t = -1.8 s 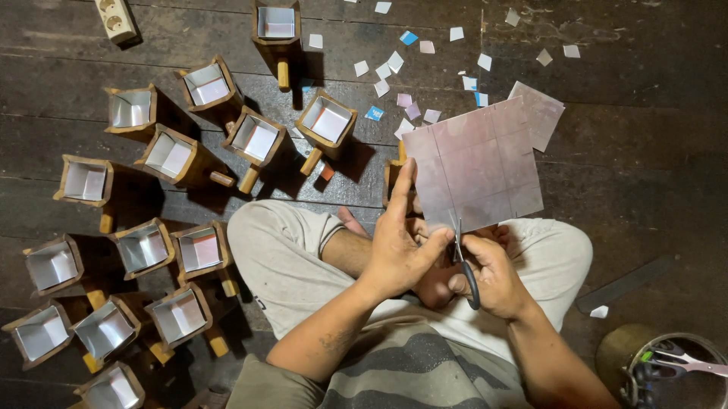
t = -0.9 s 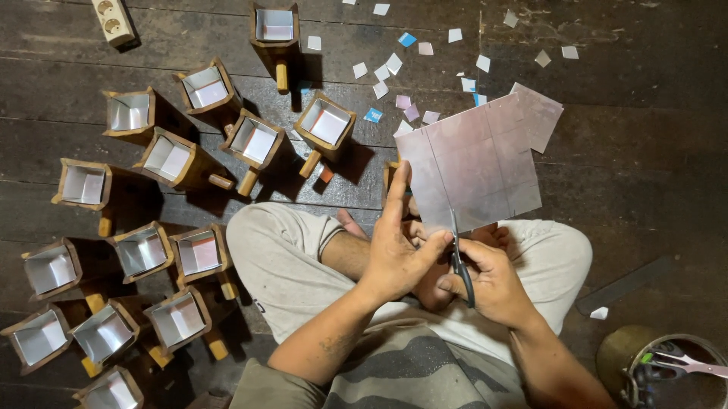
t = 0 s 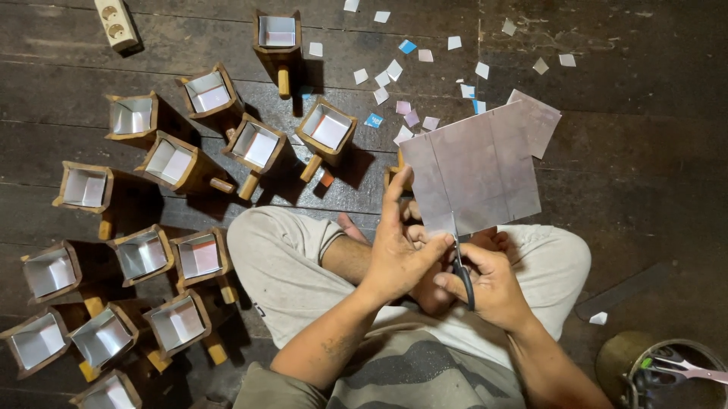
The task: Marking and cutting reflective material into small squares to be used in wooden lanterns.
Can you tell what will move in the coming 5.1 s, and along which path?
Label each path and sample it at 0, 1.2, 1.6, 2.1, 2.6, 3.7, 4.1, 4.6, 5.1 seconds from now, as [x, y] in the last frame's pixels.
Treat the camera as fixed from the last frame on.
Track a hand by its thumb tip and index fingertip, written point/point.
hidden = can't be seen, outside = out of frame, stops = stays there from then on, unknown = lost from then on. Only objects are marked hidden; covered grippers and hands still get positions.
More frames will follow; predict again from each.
reflective metal sheet with marked grid lines: [470, 170] [435, 162] [435, 166] [439, 168] [444, 168] [446, 171] [474, 188] [477, 184] [470, 164]
black-handled scissors: [460, 259] [446, 265] [458, 255] [463, 259] [464, 261] [467, 255] [541, 228] [552, 210] [463, 265]
left hand: [447, 238]/[400, 163] [439, 214]/[417, 174] [444, 221]/[416, 174] [454, 227]/[421, 178] [458, 229]/[425, 180] [446, 233]/[407, 179] [469, 255]/[411, 184] [434, 229]/[438, 193] [445, 230]/[436, 185]
right hand: [432, 283]/[439, 274] [425, 297]/[432, 261] [437, 278]/[437, 256] [443, 287]/[442, 263] [441, 290]/[446, 263] [437, 274]/[451, 257] [477, 233]/[524, 215] [508, 212]/[540, 204] [432, 289]/[432, 249]

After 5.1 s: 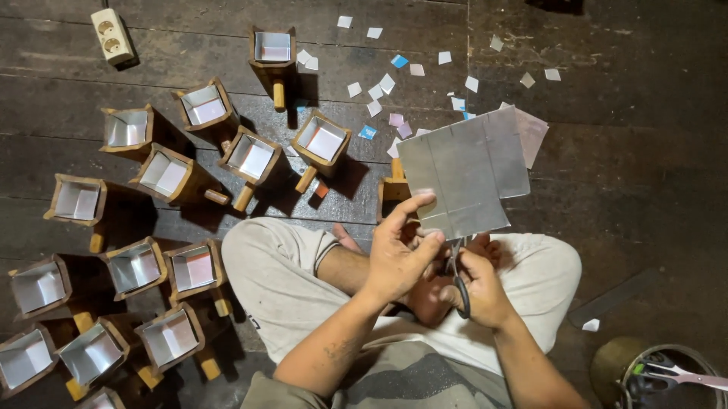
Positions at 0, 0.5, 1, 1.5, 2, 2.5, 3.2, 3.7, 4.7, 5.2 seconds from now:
reflective metal sheet with marked grid lines: [463, 175] [470, 177] [478, 178] [483, 178] [480, 175] [481, 174] [418, 163] [429, 175] [440, 179] [435, 176]
left hand: [440, 238]/[431, 195] [444, 240]/[436, 194] [449, 243]/[441, 196] [453, 242]/[447, 199] [453, 240]/[445, 196] [455, 244]/[444, 195] [433, 220]/[424, 193] [451, 229]/[443, 206] [459, 235]/[452, 208] [457, 234]/[447, 206]
right hand: [429, 296]/[427, 258] [428, 301]/[431, 269] [430, 298]/[435, 268] [437, 301]/[446, 278] [434, 294]/[443, 267] [429, 293]/[440, 267] [424, 314]/[430, 270] [430, 285]/[438, 259] [434, 292]/[441, 267] [433, 287]/[443, 262]

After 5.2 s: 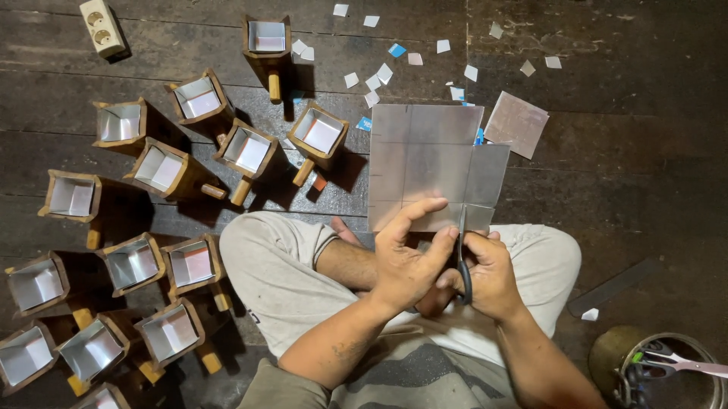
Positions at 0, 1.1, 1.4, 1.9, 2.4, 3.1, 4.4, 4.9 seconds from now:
reflective metal sheet with marked grid lines: [435, 169] [466, 194] [467, 195] [472, 195] [464, 192] [448, 173] [471, 175] [473, 176]
black-handled scissors: [462, 257] [545, 242] [540, 246] [526, 245] [527, 218] [496, 229] [459, 259] [460, 261]
left hand: [458, 229]/[447, 200] [464, 247]/[432, 197] [458, 251]/[435, 198] [451, 261]/[431, 202] [433, 249]/[404, 182] [418, 220]/[391, 202] [442, 238]/[410, 171] [442, 241]/[413, 175]
right hand: [433, 282]/[443, 257] [492, 257]/[530, 221] [486, 238]/[529, 229] [502, 246]/[495, 229] [507, 238]/[491, 222] [480, 237]/[498, 201] [433, 283]/[438, 260] [430, 287]/[435, 267]

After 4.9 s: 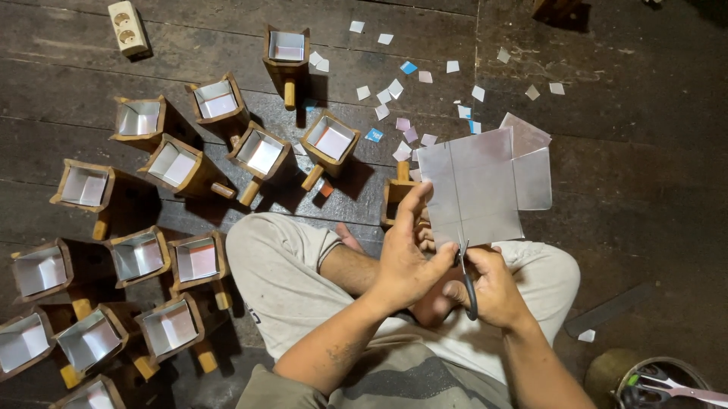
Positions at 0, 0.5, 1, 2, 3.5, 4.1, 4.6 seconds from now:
reflective metal sheet with marked grid lines: [481, 187] [480, 184] [480, 183] [432, 179] [439, 180] stops
black-handled scissors: [465, 270] [465, 272] [467, 271] [453, 283] [462, 270] stops
left hand: [449, 249]/[423, 184] [447, 247]/[421, 181] [447, 247]/[419, 180] [436, 215]/[423, 194] [450, 234]/[429, 196] stops
right hand: [436, 295]/[440, 276] [436, 293]/[445, 277] [436, 293]/[443, 268] [422, 316]/[431, 272] [433, 294]/[435, 265] [426, 292]/[438, 269] [435, 288]/[443, 259]

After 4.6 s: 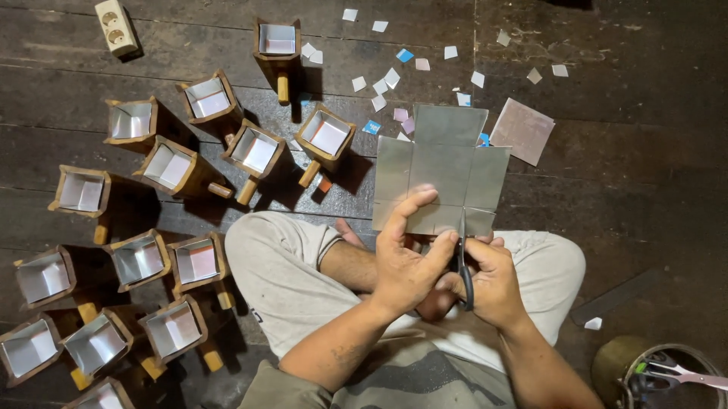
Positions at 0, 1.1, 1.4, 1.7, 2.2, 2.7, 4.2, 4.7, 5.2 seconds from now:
reflective metal sheet with marked grid lines: [440, 173] [475, 198] [462, 190] [466, 210] [485, 200] [460, 166] [478, 174] stops
black-handled scissors: [464, 264] [512, 260] [582, 277] [541, 217] [565, 221] [466, 256] [464, 265] stops
left hand: [454, 234]/[431, 191] [465, 260]/[426, 193] [440, 258]/[408, 168] [436, 224]/[406, 173] [438, 227]/[424, 188] [434, 224]/[417, 170] [446, 240]/[433, 180] stops
right hand: [434, 285]/[442, 255] [506, 244]/[499, 238] [537, 248]/[581, 258] [515, 220]/[521, 211] [511, 208]/[554, 199] [443, 289]/[437, 248] [436, 287]/[442, 267] [431, 291]/[443, 273] [433, 292]/[444, 268]

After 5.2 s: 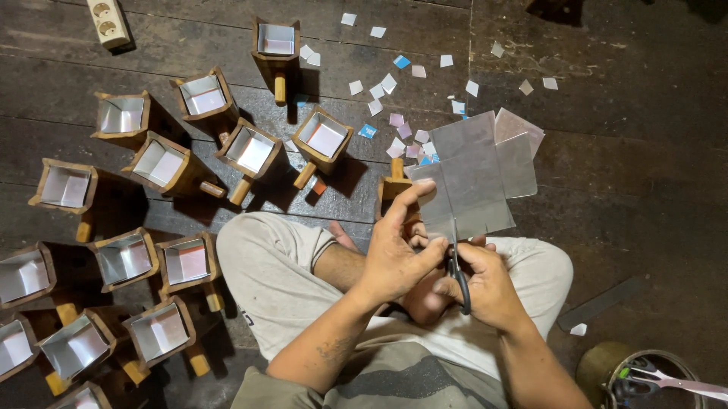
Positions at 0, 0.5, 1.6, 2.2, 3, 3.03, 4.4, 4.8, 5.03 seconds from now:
reflective metal sheet with marked grid lines: [472, 175] [473, 173] [424, 175] [425, 179] [428, 180] [428, 180] [426, 178] [441, 196] [437, 196]
black-handled scissors: [457, 266] [460, 265] [444, 263] [448, 258] [452, 261] [452, 261] [453, 260] [459, 237] [482, 239]
left hand: [443, 244]/[430, 184] [445, 244]/[430, 182] [434, 216]/[422, 193] [440, 229]/[426, 195] [444, 232]/[430, 202] [444, 232]/[430, 202] [444, 232]/[426, 199] [441, 238]/[427, 210] [441, 239]/[421, 209]
right hand: [427, 294]/[438, 271] [429, 290]/[434, 266] [417, 299]/[426, 267] [420, 283]/[431, 267] [425, 280]/[435, 270] [425, 280]/[435, 270] [423, 282]/[434, 258] [454, 232]/[462, 231] [447, 245]/[477, 214]

